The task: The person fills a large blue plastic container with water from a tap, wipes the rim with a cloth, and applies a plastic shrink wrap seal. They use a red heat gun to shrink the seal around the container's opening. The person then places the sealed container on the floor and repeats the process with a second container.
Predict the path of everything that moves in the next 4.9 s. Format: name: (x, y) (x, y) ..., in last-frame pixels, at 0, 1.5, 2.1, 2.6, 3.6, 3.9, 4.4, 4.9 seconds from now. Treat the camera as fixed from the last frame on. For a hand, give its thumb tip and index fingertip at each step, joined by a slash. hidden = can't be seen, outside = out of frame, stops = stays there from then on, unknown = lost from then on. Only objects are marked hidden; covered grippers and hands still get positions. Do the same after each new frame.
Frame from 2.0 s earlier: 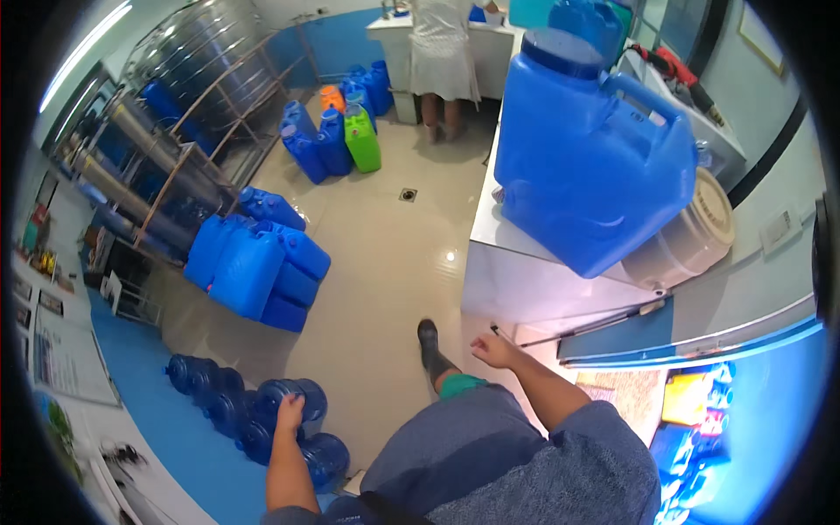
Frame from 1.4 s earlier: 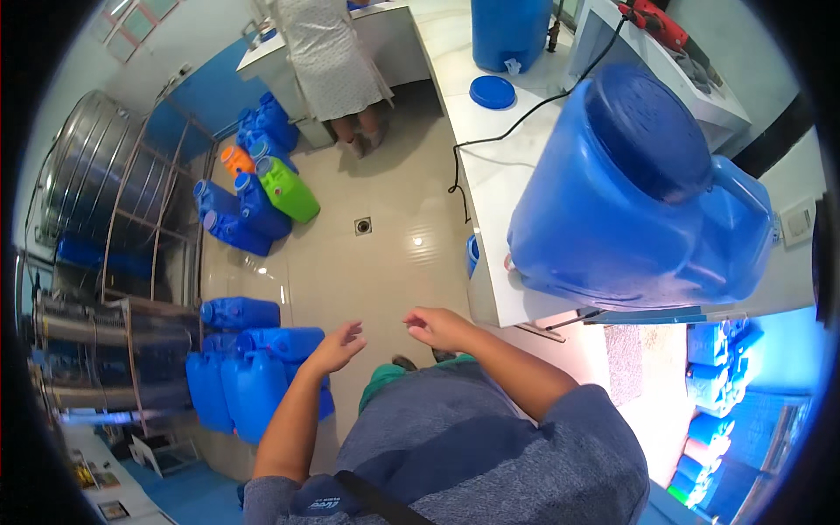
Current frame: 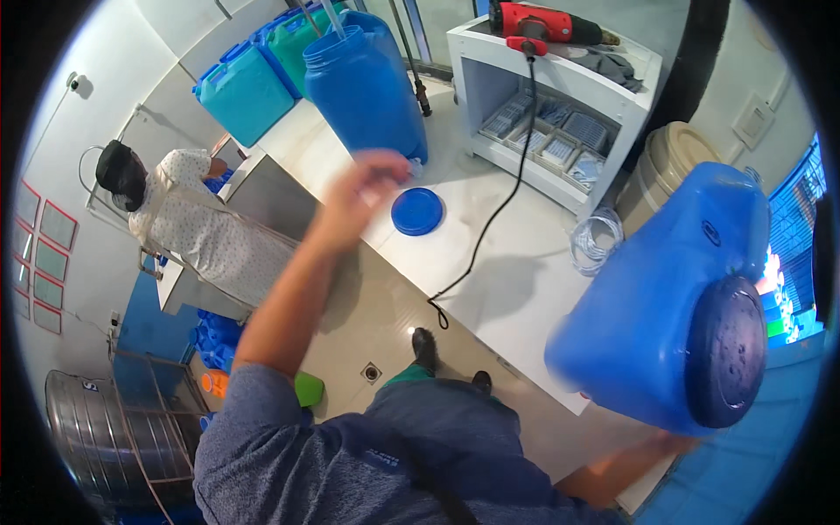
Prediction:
large blue water container with spigot: (370, 94) (370, 94) (370, 94) (370, 94) (370, 101) (391, 99) (377, 89) (376, 100)
gray cloth: (606, 66) (606, 66) (606, 66) (605, 67) (342, 45) (304, 78) (332, 103) (412, 68)
left hand: (392, 188)/(400, 166) (321, 54)/(339, 50) (326, 50)/(342, 52) (323, 50)/(340, 50) (326, 53)/(342, 50) (327, 53)/(343, 50) stops
right hand: (702, 398)/(701, 376) (398, 45)/(406, 26) (516, 31)/(547, 30) (610, 76)/(617, 65) (365, 71)/(371, 60) (317, 106)/(312, 100) (362, 140)/(356, 135) (432, 83)/(433, 76)

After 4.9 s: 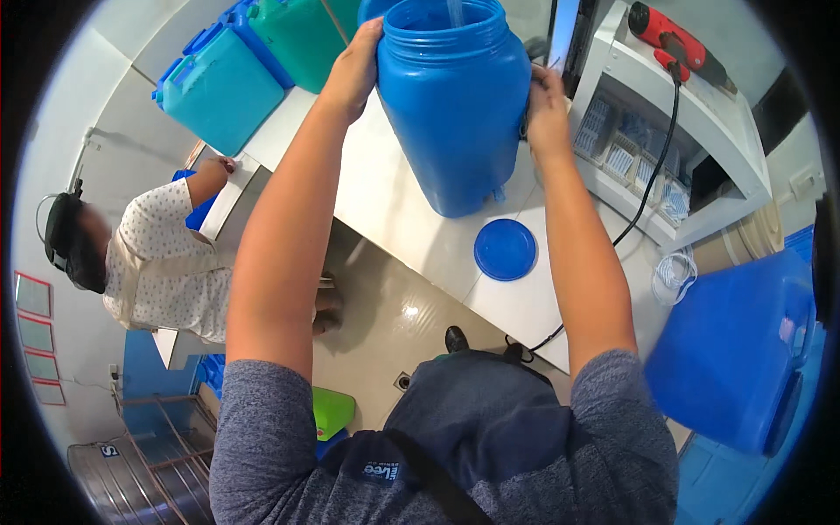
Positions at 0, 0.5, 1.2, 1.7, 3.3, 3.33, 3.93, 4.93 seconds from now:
large blue water container with spigot: (453, 105) (441, 119) (448, 96) stops
round blue lid: (505, 249) (505, 249) (519, 253) (555, 202) (528, 271) stops
gray cloth: (533, 72) (506, 101) (559, 244) (555, 243) (518, 240) (487, 233) (370, 77) (347, 52)
left hand: (370, 22)/(396, 20) (355, 32)/(370, 25) (519, 293)/(514, 217) (500, 190)/(554, 162) (478, 253)/(469, 219) (468, 249)/(465, 218) (386, 85)/(363, 66) (355, 66)/(365, 56)
right hand: (529, 86)/(523, 74) (492, 135)/(502, 110) (551, 261)/(557, 233) (535, 270)/(531, 245) (523, 217)/(516, 199) (513, 226)/(508, 202) (527, 173)/(535, 150) (487, 50)/(476, 48)

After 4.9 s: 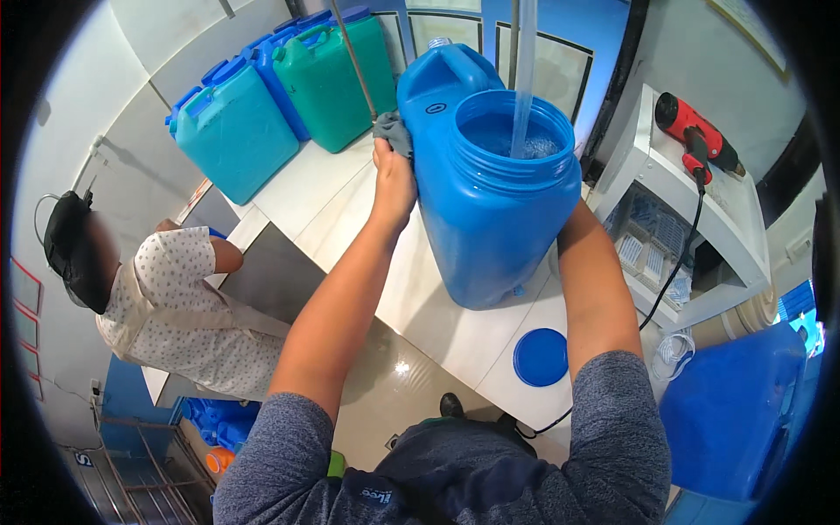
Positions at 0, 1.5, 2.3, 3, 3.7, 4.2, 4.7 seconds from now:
gray cloth: (392, 133) (769, 198) (557, 199) (533, 188) (531, 198) (555, 118) (564, 168)
left hand: (394, 145)/(402, 132) (566, 364)/(578, 318) (504, 200)/(410, 118) (501, 207)/(400, 125) (503, 210)/(397, 130) (502, 208)/(402, 129) (480, 214)/(402, 126)
right hand: (516, 136)/(506, 132) (752, 208)/(779, 189) (567, 202)/(572, 159) (525, 177)/(535, 164) (511, 166)/(511, 160) (553, 118)/(537, 108) (563, 196)/(561, 176)

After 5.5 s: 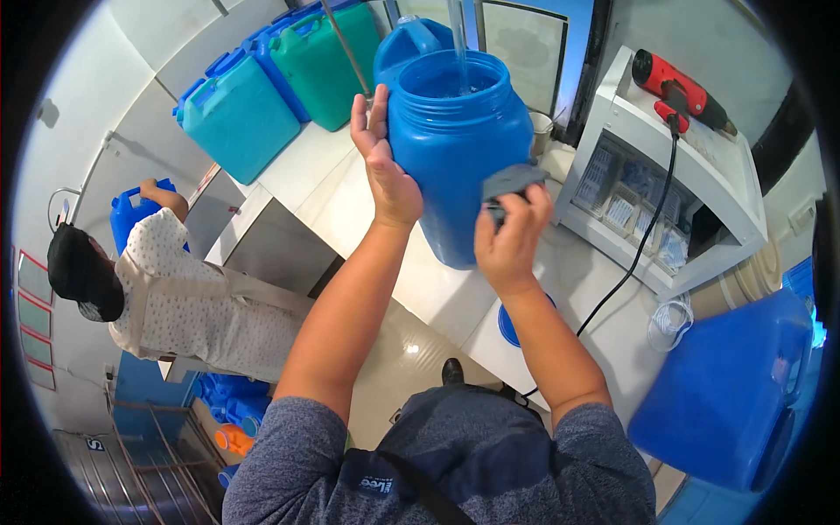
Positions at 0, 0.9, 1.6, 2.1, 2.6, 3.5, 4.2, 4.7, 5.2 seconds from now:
round blue lid: (517, 323) (517, 323) (517, 323) (537, 320) (476, 330) (467, 65) (451, 74) stops
gray cloth: (512, 186) (500, 94) (693, 115) (727, 165) stops
printed plastic shrink seal: hidden hidden hidden hidden hidden hidden (654, 252) (553, 306) (500, 137)
left hand: (365, 164)/(356, 96) (372, 150)/(356, 93) (389, 155)/(359, 107) (531, 351)/(553, 286) (475, 336)/(473, 285) (496, 92)/(472, 40) (415, 285)/(410, 225) (556, 334)/(563, 273) (413, 180)/(434, 116)
right hand: (488, 206)/(496, 189) (501, 134)/(511, 91) (696, 128)/(712, 95) (589, 97)/(582, 74) (499, 156)/(499, 151) (605, 189)/(607, 186) (666, 248)/(664, 238) (585, 298)/(584, 296) (565, 115)/(576, 109)

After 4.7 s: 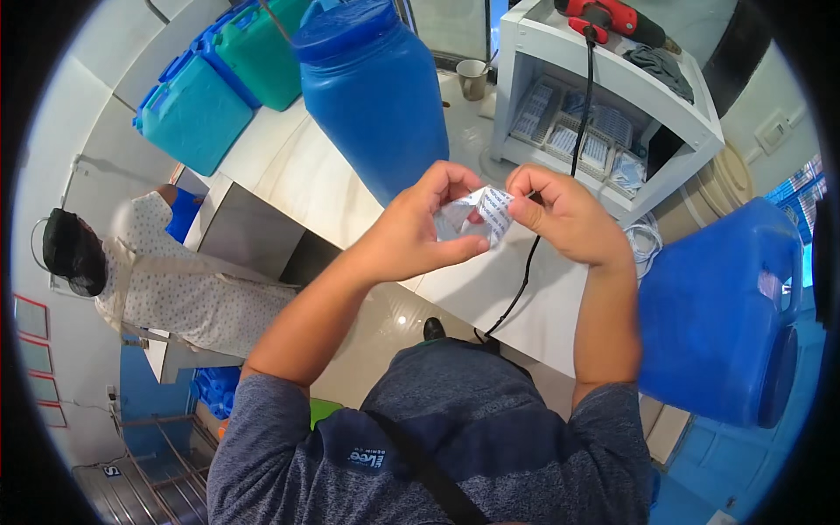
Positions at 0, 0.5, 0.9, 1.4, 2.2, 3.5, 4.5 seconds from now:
printed plastic shrink seal: (475, 218) (373, 61) (342, 10) (338, 43) (358, 51) (351, 49) (350, 45)
red heat gun: (606, 17) (606, 17) (606, 17) (606, 17) (607, 11) (679, 79) (659, 125)
left hand: (483, 245)/(481, 184) (309, 114)/(323, 60) (289, 33)/(310, 18) (321, 39)/(305, 26) (342, 62)/(296, 24) (357, 58)/(395, 11) (327, 67)/outside
right hand: (507, 205)/(510, 206) (428, 27)/(448, 23) outside/(376, 0) (382, 40)/(392, 17) outside/(599, 16) (658, 160)/(665, 92) (646, 205)/(645, 146)

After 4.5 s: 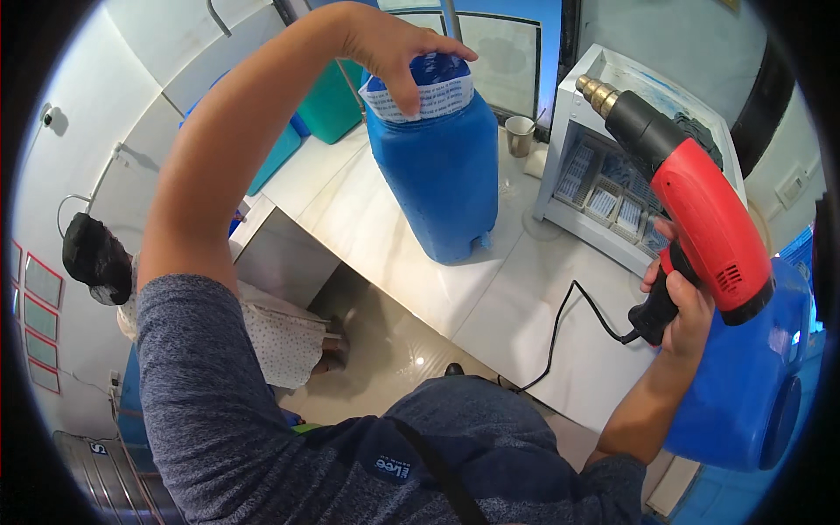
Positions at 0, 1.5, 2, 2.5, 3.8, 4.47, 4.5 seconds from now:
round blue lid: (427, 71) (427, 71) (427, 71) (427, 71) (427, 71) (423, 92) (420, 91)
red heat gun: (693, 203) (629, 219) (625, 236) (632, 220) (600, 228) (653, 58) (641, 59)
left hand: (401, 119)/(473, 54) (427, 52)/(421, 30) (429, 39)/(424, 30) (424, 41)/(440, 23) (411, 38)/(420, 23) (454, 88)/(447, 73) (457, 89)/(454, 74)
right hand: (676, 276)/(679, 220) (608, 301)/(607, 247) (614, 311)/(611, 250) (608, 301)/(611, 249) (588, 305)/(590, 275) (649, 94)/(658, 86) (647, 97)/(656, 86)

